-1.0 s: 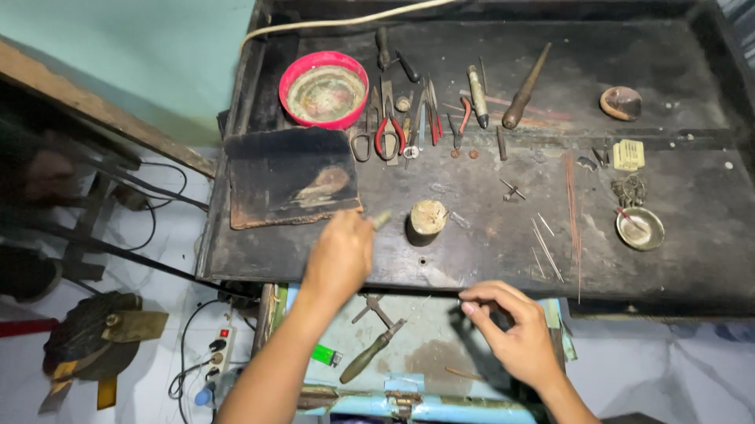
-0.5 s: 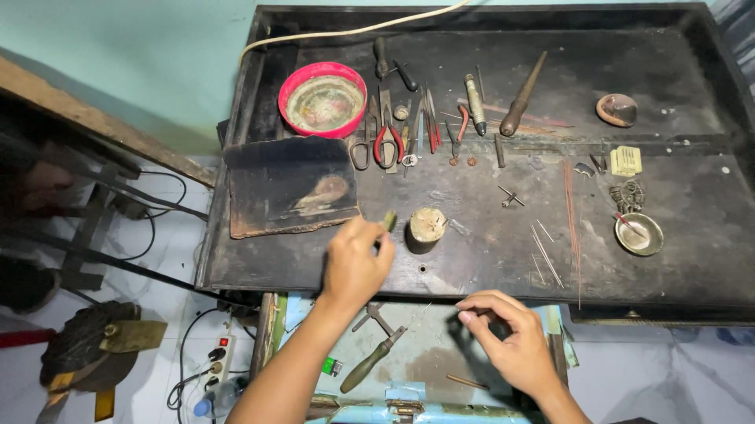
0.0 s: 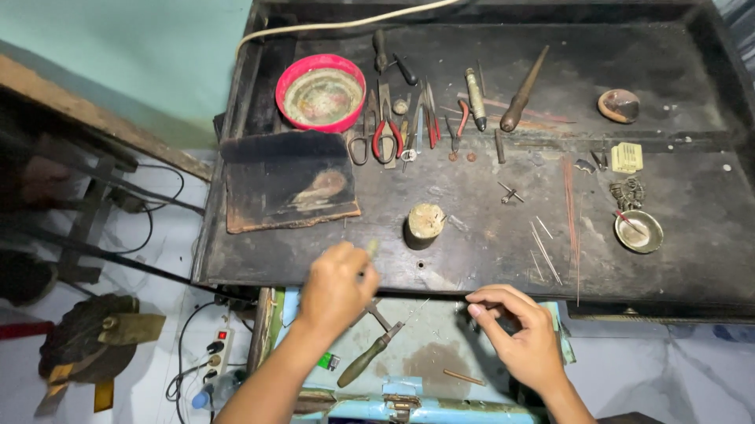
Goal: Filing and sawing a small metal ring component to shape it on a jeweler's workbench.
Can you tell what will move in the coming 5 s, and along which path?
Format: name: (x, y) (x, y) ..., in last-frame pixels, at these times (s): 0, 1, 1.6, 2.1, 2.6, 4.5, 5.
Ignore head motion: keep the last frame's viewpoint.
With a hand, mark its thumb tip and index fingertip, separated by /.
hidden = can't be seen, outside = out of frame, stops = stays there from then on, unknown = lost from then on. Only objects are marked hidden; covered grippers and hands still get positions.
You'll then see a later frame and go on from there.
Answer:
small olive-green brush: (370, 251) (413, 230) (434, 287) (467, 246) (466, 263) (500, 242) (528, 227)
left hand: (370, 267)/(372, 280) (412, 243)/(415, 246) (384, 263)/(384, 269) (407, 296)/(403, 278) (323, 290)/(323, 276) unknown
right hand: (472, 310)/(468, 307) (448, 186)/(402, 182) (447, 289)/(434, 279) (481, 251)/(481, 244) (486, 277)/(473, 273) (506, 262)/(502, 258) (525, 245)/(523, 241)

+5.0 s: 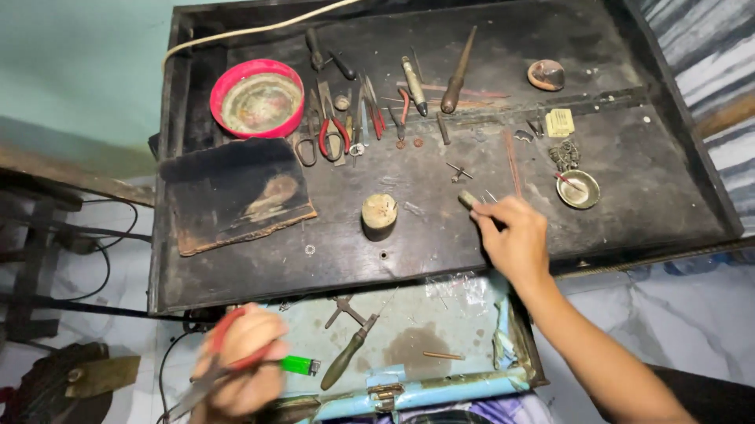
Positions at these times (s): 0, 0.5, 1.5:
small olive-green brush: (471, 201) (467, 221) (423, 332)
red-handled snips: (216, 370) (332, 301) (375, 319)
left hand: (266, 356)/(275, 336) (373, 299)/(376, 294) (411, 310)/(418, 300)
right hand: (471, 219)/(468, 216) (469, 238)/(464, 236) (425, 339)/(423, 326)

